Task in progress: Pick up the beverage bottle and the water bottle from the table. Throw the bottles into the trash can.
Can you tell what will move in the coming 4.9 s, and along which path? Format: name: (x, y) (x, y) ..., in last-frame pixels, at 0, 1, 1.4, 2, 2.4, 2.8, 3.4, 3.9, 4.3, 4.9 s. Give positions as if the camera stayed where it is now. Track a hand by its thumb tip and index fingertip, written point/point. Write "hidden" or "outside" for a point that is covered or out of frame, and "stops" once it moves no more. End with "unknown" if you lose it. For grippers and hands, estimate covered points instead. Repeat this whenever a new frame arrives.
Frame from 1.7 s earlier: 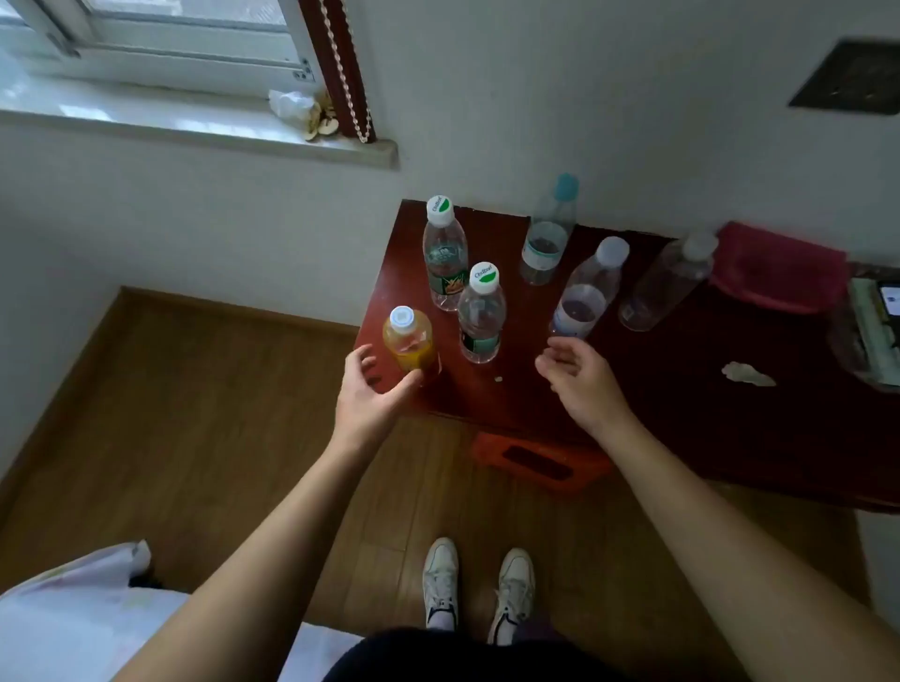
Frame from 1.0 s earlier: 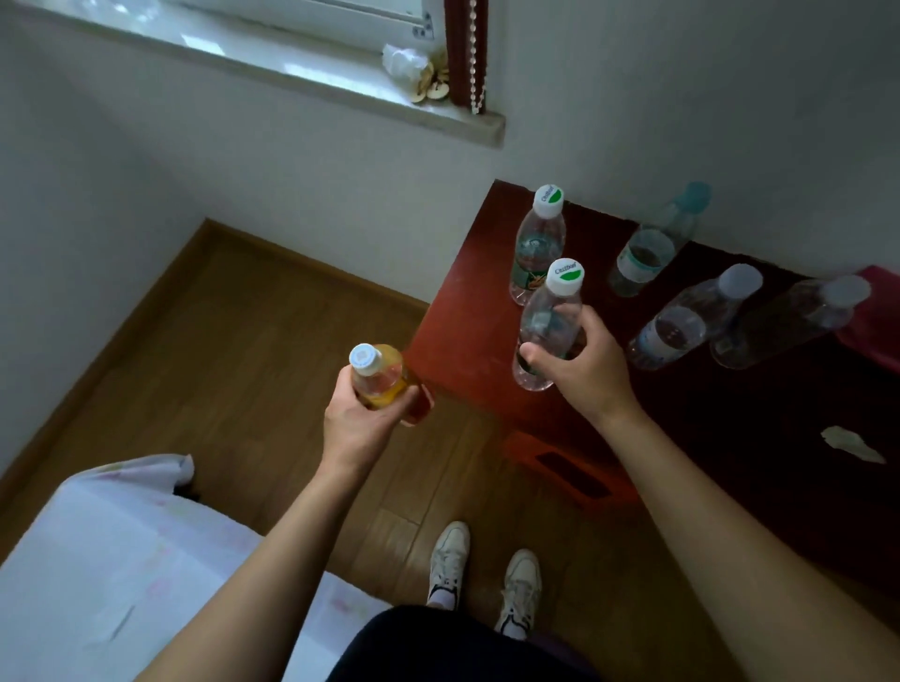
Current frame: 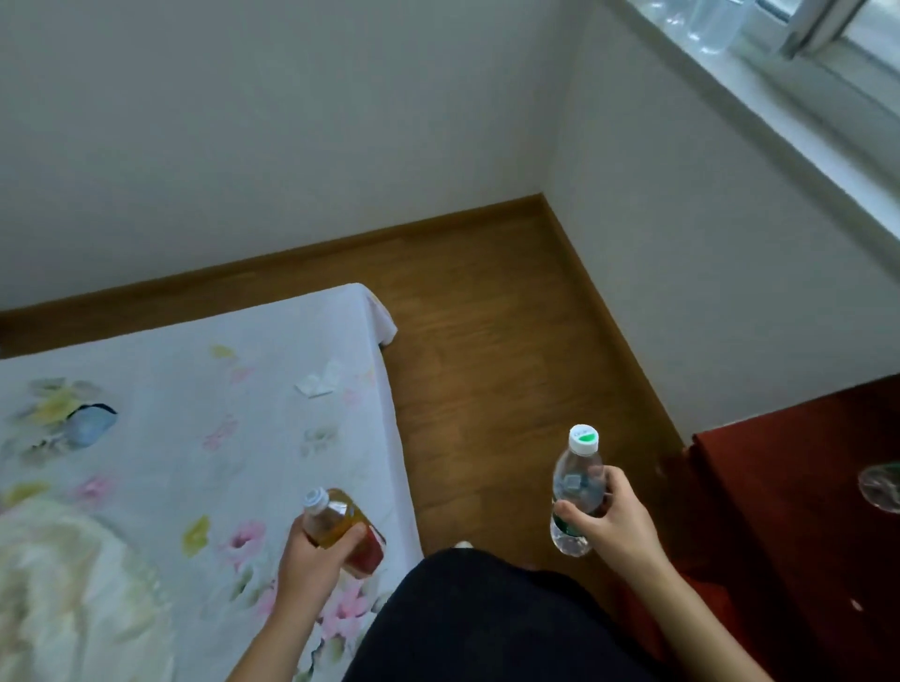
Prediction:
amber beverage bottle with red label: (343, 532) (310, 280) (279, 198) (234, 124) (184, 174) (77, 202) outside outside outside outside
clear water bottle with green label and white-green cap: (577, 492) (439, 158) (394, 106) (315, 49) (185, 69) (114, 97) outside outside outside outside
left hand: (364, 532)/(338, 517) (326, 260)/(302, 270) (290, 179)/(275, 185) (242, 88)/(225, 112) (182, 144)/(173, 148) (64, 161)/(51, 186) outside outside outside outside
right hand: (551, 509)/(577, 479) (431, 172)/(439, 162) (387, 121)/(399, 116) (312, 58)/(318, 60) (189, 73)/(180, 73) (118, 102)/(113, 103) outside outside outside outside

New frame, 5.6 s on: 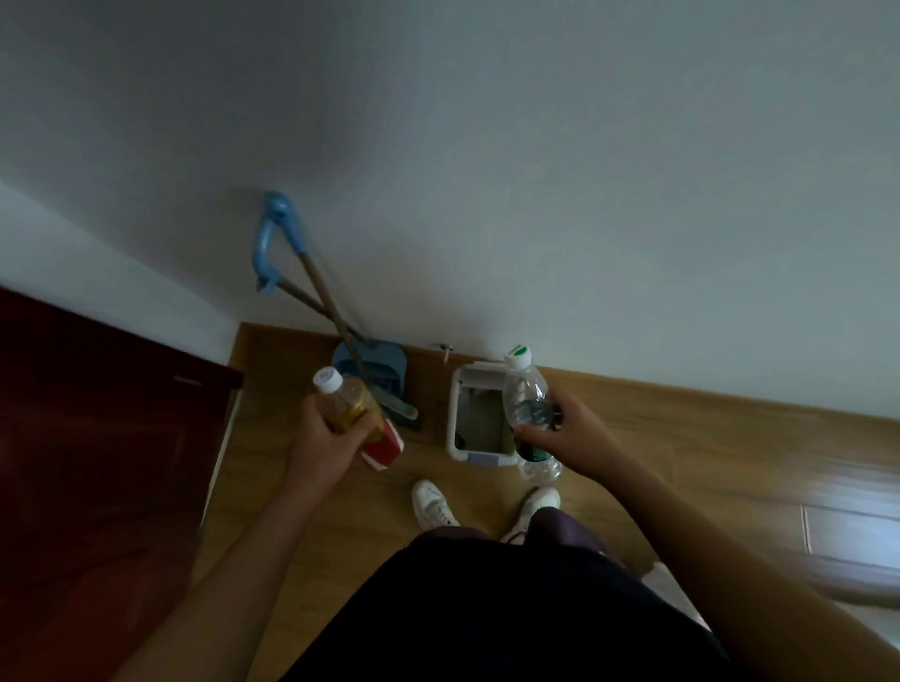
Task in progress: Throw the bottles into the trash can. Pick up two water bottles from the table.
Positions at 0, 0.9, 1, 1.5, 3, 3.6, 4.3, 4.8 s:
amber beverage bottle with red label: (359, 418) (463, 412) (470, 415) (476, 422) (476, 422) hidden hidden hidden
clear water bottle with green label and white-green cap: (530, 415) (511, 415) (509, 415) (507, 416) (538, 440) hidden hidden hidden
left hand: (381, 416)/(342, 390) (477, 422)/(463, 400) (484, 425)/(471, 404) (456, 431)/(450, 417) (526, 493)/(518, 497) (683, 476)/(663, 489) outside outside
right hand: (515, 433)/(530, 407) (502, 427)/(518, 411) (498, 429)/(514, 412) (496, 430)/(513, 412) (685, 604)/(683, 595) outside outside outside

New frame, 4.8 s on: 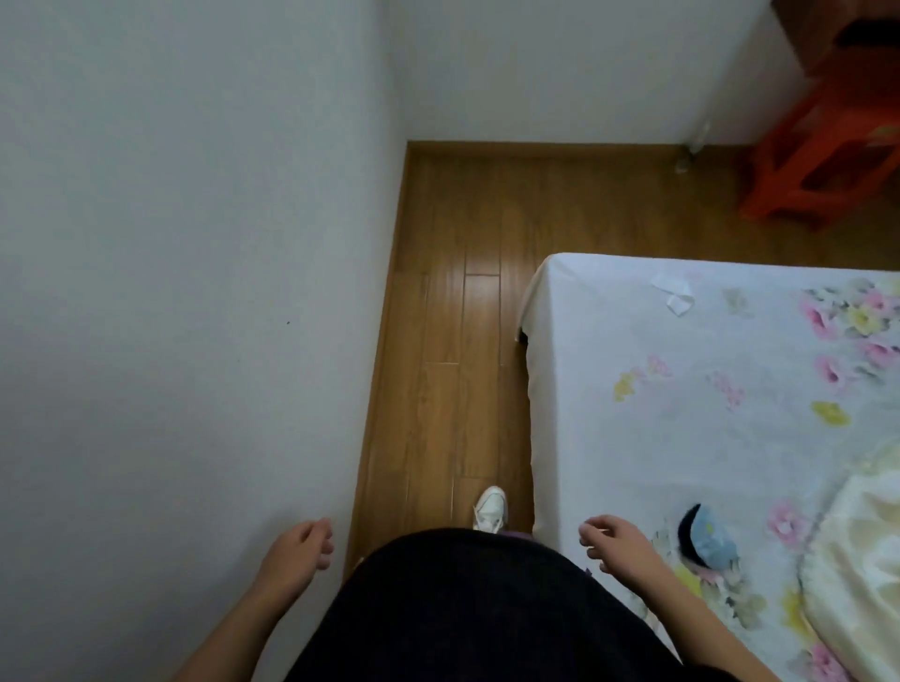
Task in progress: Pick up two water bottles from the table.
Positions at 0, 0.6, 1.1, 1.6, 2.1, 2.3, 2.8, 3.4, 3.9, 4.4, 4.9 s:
left hand: (326, 525)/(334, 546) (364, 284)/(368, 299) (444, 125)/(446, 139) (501, 49)/(500, 60) (655, 17)/(648, 24) (713, 25)/(701, 36) (806, 39)/(793, 46) outside outside outside outside
right hand: (581, 533)/(580, 538) (558, 279)/(557, 285) (599, 208)/(596, 217) (634, 52)/(633, 61) (706, 121)/(697, 127) (722, 143)/(713, 144) outside outside outside outside outside

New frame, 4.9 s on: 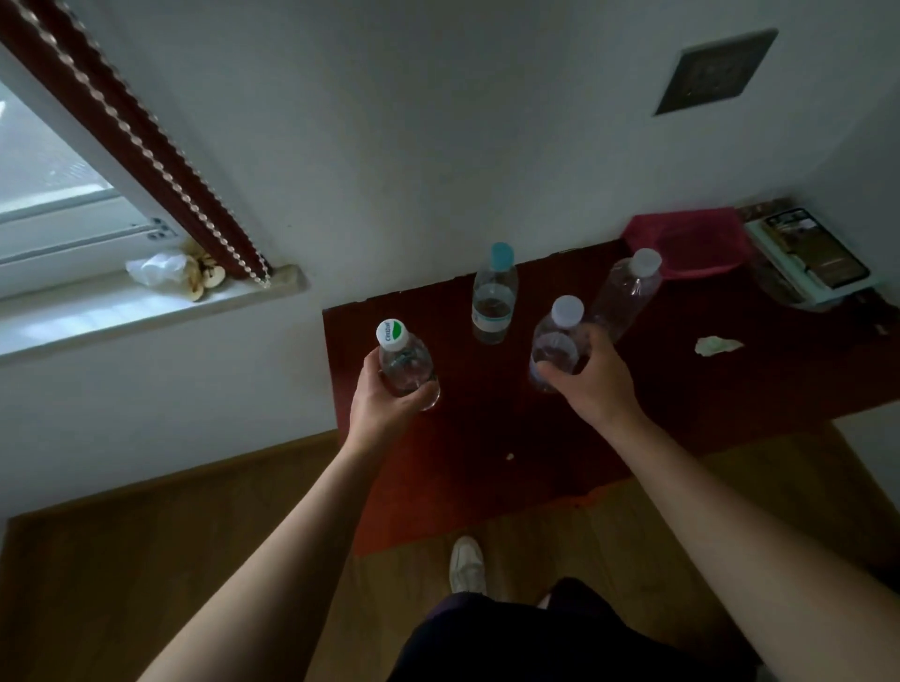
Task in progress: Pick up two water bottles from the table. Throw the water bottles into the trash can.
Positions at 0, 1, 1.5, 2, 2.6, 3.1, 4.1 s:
clear water bottle with green label and white-green cap: (408, 366) outside outside outside outside outside hidden
clear water bottle with pale blue label and white cap: (557, 346) outside outside outside outside outside hidden
left hand: (438, 388)/(394, 353) outside outside outside outside outside unknown
right hand: (538, 365)/(564, 332) outside outside outside outside outside unknown

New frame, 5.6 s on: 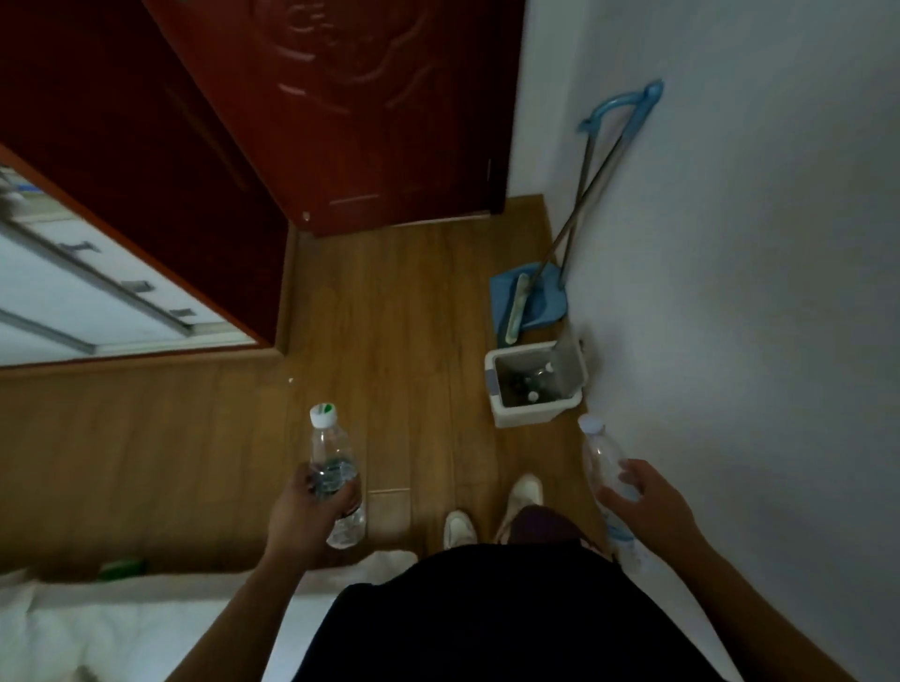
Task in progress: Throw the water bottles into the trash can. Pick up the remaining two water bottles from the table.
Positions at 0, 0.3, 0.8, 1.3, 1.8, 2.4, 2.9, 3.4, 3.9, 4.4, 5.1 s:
clear water bottle with green label and white-green cap: (335, 475) (390, 335) (483, 180) (516, 167) (539, 278) (536, 344) (531, 346) (541, 358) (541, 358) hidden hidden
clear water bottle with pale blue label and white cap: (612, 488) (605, 412) (592, 296) (546, 322) (533, 364) (530, 391) (518, 396) (518, 396) hidden hidden hidden
left hand: (356, 485)/(332, 476) (400, 365)/(378, 356) (484, 224)/(468, 221) (516, 209)/(511, 211) (528, 307)/(537, 296) (520, 371)/(533, 355) (524, 359)/(528, 356) (506, 331)/(501, 336) (543, 346)/(530, 349) (583, 429)/(568, 428) outside
right hand: (597, 490)/(613, 473) (590, 400)/(608, 392) (579, 267)/(602, 269) (542, 285)/(567, 303) (537, 338)/(554, 352) (520, 373)/(541, 387) (522, 384)/(537, 390) (510, 418)/(512, 423) (470, 485)/(472, 495) (397, 617)/(399, 615) outside

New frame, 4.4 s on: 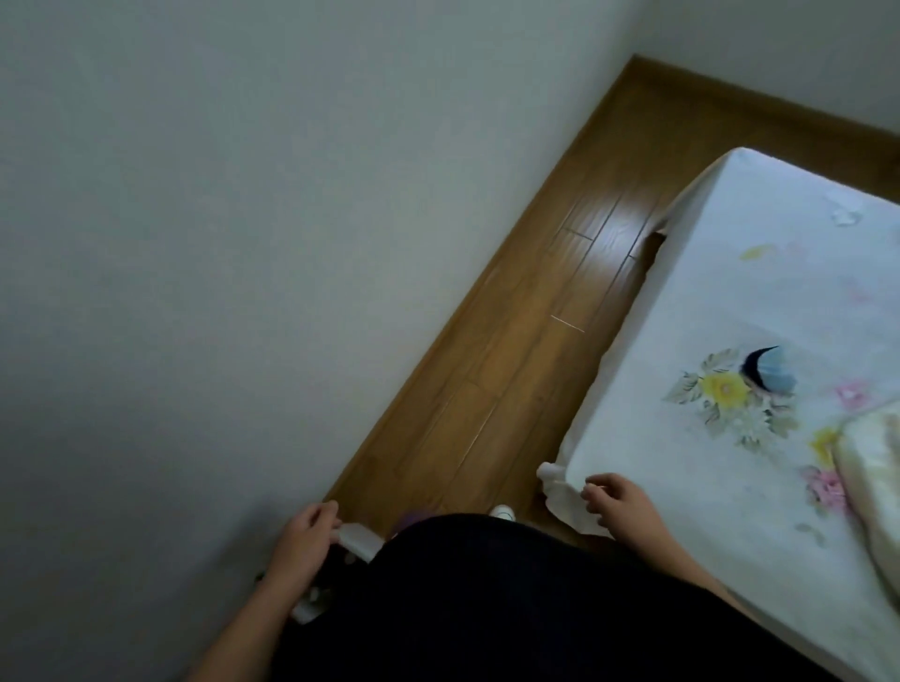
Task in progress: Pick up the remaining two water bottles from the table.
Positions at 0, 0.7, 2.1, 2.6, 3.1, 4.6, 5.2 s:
left hand: (331, 510)/(341, 522) (433, 256)/(434, 268) (656, 12)/(655, 23) outside outside outside outside
right hand: (583, 487)/(581, 486) (624, 341)/(621, 344) (800, 103)/(791, 107) (850, 32)/(844, 34) outside outside outside

